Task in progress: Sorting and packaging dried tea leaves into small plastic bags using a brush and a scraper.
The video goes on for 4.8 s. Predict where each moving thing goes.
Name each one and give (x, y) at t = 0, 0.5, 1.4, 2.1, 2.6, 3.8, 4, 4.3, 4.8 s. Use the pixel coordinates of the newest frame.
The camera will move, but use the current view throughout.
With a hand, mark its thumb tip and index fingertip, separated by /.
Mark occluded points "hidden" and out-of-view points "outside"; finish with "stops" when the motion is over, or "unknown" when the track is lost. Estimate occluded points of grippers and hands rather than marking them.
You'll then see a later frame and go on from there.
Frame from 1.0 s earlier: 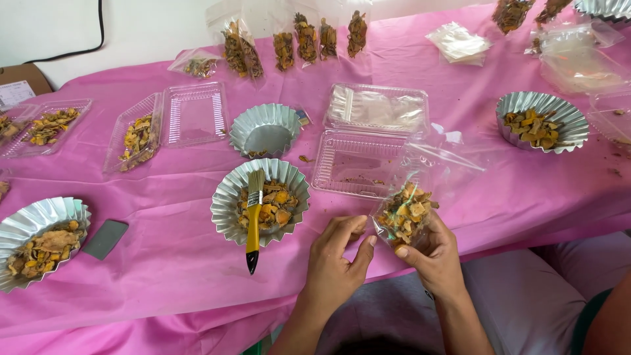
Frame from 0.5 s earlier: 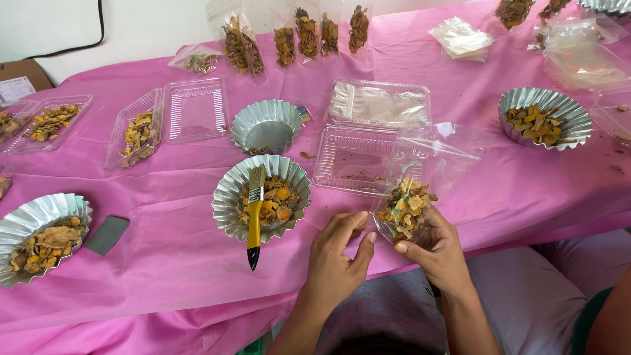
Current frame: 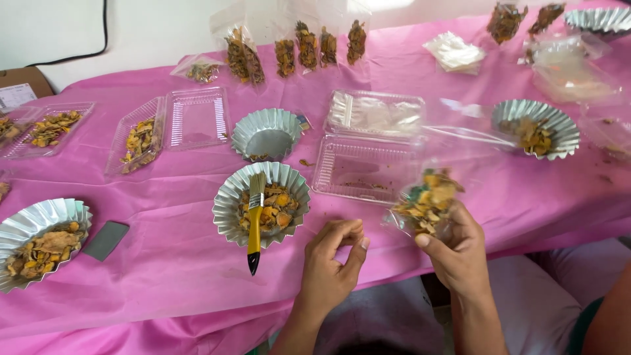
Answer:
clear zip bag of dried tea pieces: (437, 187) (383, 210) (398, 224) (404, 211) (401, 217) (400, 238) (393, 251) (389, 257) (388, 254)
small brown dried tea piece: (305, 163) (305, 163) (305, 163) hidden hidden (416, 154) (418, 152) (412, 190) hidden
left hand: (365, 239)/(362, 222) (372, 244)/(369, 234) (372, 252)/(369, 231) (304, 147)/(307, 144) (304, 153)/(302, 145) (409, 164)/(407, 172) (410, 163)/(404, 171) (399, 202)/(394, 201) (383, 207)/(381, 204)
right hand: (412, 236)/(421, 201) (380, 251)/(375, 226) (388, 248)/(384, 234) (399, 235)/(399, 223) (391, 238)/(400, 238) (404, 260)/(453, 208) (396, 269)/(440, 216) (390, 275)/(427, 223) (391, 273)/(430, 222)

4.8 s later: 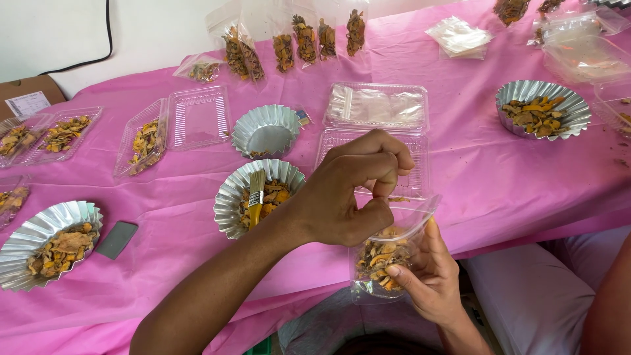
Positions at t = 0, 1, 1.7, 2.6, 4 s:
clear zip bag of dried tea pieces: (386, 252) (406, 207) (392, 171) (392, 176) (375, 290)
left hand: (376, 206)/(373, 203) (378, 159)/(370, 165) (401, 204)/(389, 209) (371, 177)/(375, 156) (353, 277)/(356, 267)
right hand: (392, 271)/(431, 219) (412, 231)/(408, 215) (398, 232)/(394, 207) (395, 238)/(403, 190) (416, 263)/(403, 249)

